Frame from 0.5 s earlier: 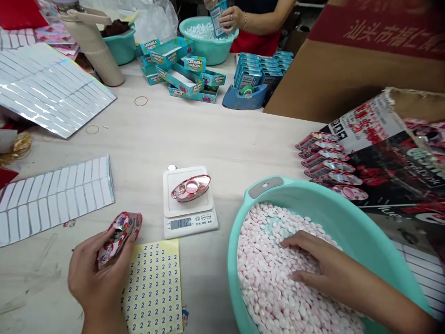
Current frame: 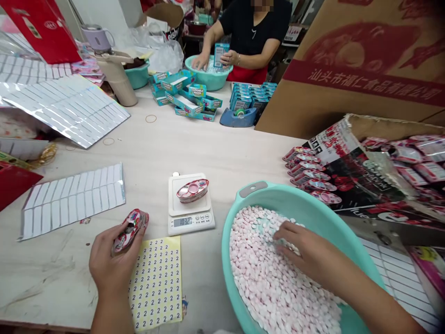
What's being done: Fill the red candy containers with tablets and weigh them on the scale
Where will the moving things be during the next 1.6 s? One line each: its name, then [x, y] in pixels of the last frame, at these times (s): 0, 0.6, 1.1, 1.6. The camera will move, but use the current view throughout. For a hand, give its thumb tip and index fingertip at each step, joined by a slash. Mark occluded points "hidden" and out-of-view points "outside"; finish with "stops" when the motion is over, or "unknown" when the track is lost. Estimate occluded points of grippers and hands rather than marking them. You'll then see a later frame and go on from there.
red oval candy container with pink cap: [193, 191] [189, 197] outside [418, 288]
red oval candy container: [129, 232] [113, 255] [137, 239] [169, 218]
left hand: [141, 228]/[127, 220] [136, 236]/[125, 227] unknown
right hand: [279, 244]/[273, 243] [202, 202]/[189, 194] outside [441, 302]/[427, 292]

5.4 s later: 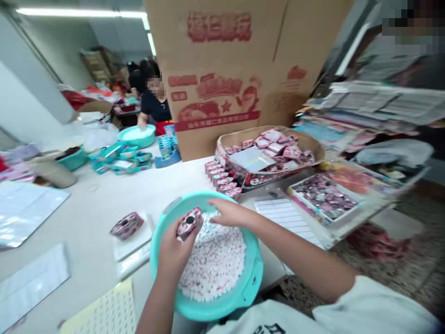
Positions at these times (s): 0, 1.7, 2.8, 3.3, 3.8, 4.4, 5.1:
red oval candy container: [189, 225] [184, 226] [194, 234] [195, 239] [194, 237] [195, 237] [192, 232]
handful of pale pink tablets: hidden hidden [209, 214] [201, 219] [202, 223] [195, 230] hidden
left hand: [197, 227]/[190, 218] [183, 234]/[184, 222] [194, 243]/[195, 233] [196, 242]/[197, 235] [196, 243]/[199, 233] [197, 242]/[199, 227] [194, 239]/[195, 226]
right hand: [205, 226]/[200, 213] [197, 295]/[191, 282] [214, 200]/[212, 201] [209, 199]/[206, 206] [209, 198]/[209, 211] [207, 201]/[204, 219] [194, 239]/[190, 225]

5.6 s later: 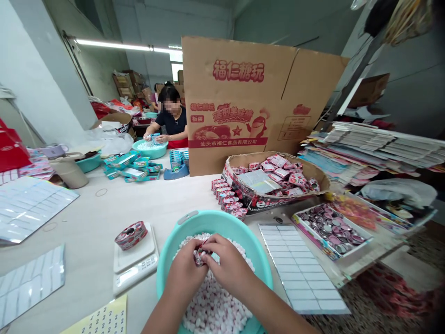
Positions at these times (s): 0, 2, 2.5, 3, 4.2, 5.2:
red oval candy container: [202, 254] hidden hidden [192, 241] [203, 253] [201, 248]

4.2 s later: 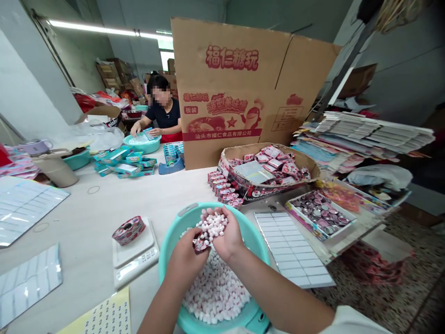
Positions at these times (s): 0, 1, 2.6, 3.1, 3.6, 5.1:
red oval candy container: [202, 242] [199, 238] hidden hidden [212, 243] [214, 236]
right hand: [221, 205]/[218, 211] [206, 246]/[200, 234] unknown

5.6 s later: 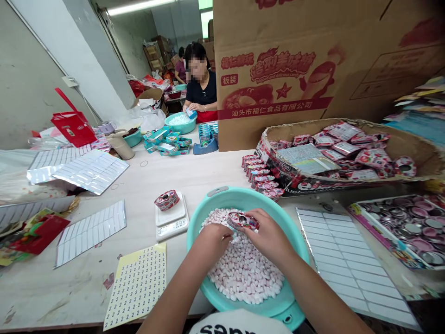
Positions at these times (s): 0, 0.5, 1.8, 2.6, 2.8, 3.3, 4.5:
red oval candy container: [166, 200] [166, 200] [166, 200] [174, 191] [196, 174] [310, 190] [278, 191]
red oval candy container: [243, 222] [242, 220] [245, 225] [239, 224] [236, 224] [233, 233] hidden
left hand: [228, 236]/[233, 238] [162, 196]/[162, 195] [136, 226]/[134, 224] [176, 192]/[171, 190] [201, 179]/[192, 173] [306, 198]/[304, 187] [290, 209]/[271, 178]
right hand: [242, 225]/[242, 216] [241, 224]/[241, 216] [241, 226]/[241, 218] [240, 232]/[239, 221] [238, 231]/[238, 222] [234, 241]/[234, 234] [238, 248]/[224, 225]

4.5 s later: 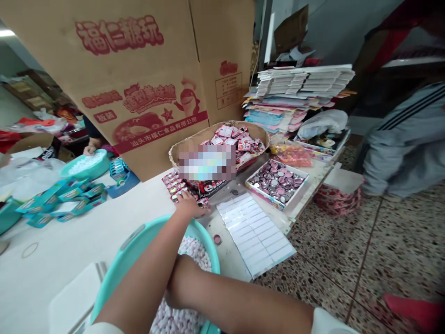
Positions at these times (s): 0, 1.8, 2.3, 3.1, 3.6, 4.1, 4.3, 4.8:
left hand: [208, 213]/[189, 192] [173, 179]/[169, 173] [174, 182]/[174, 178] [176, 188]/[175, 190] [176, 188]/[174, 191] unknown

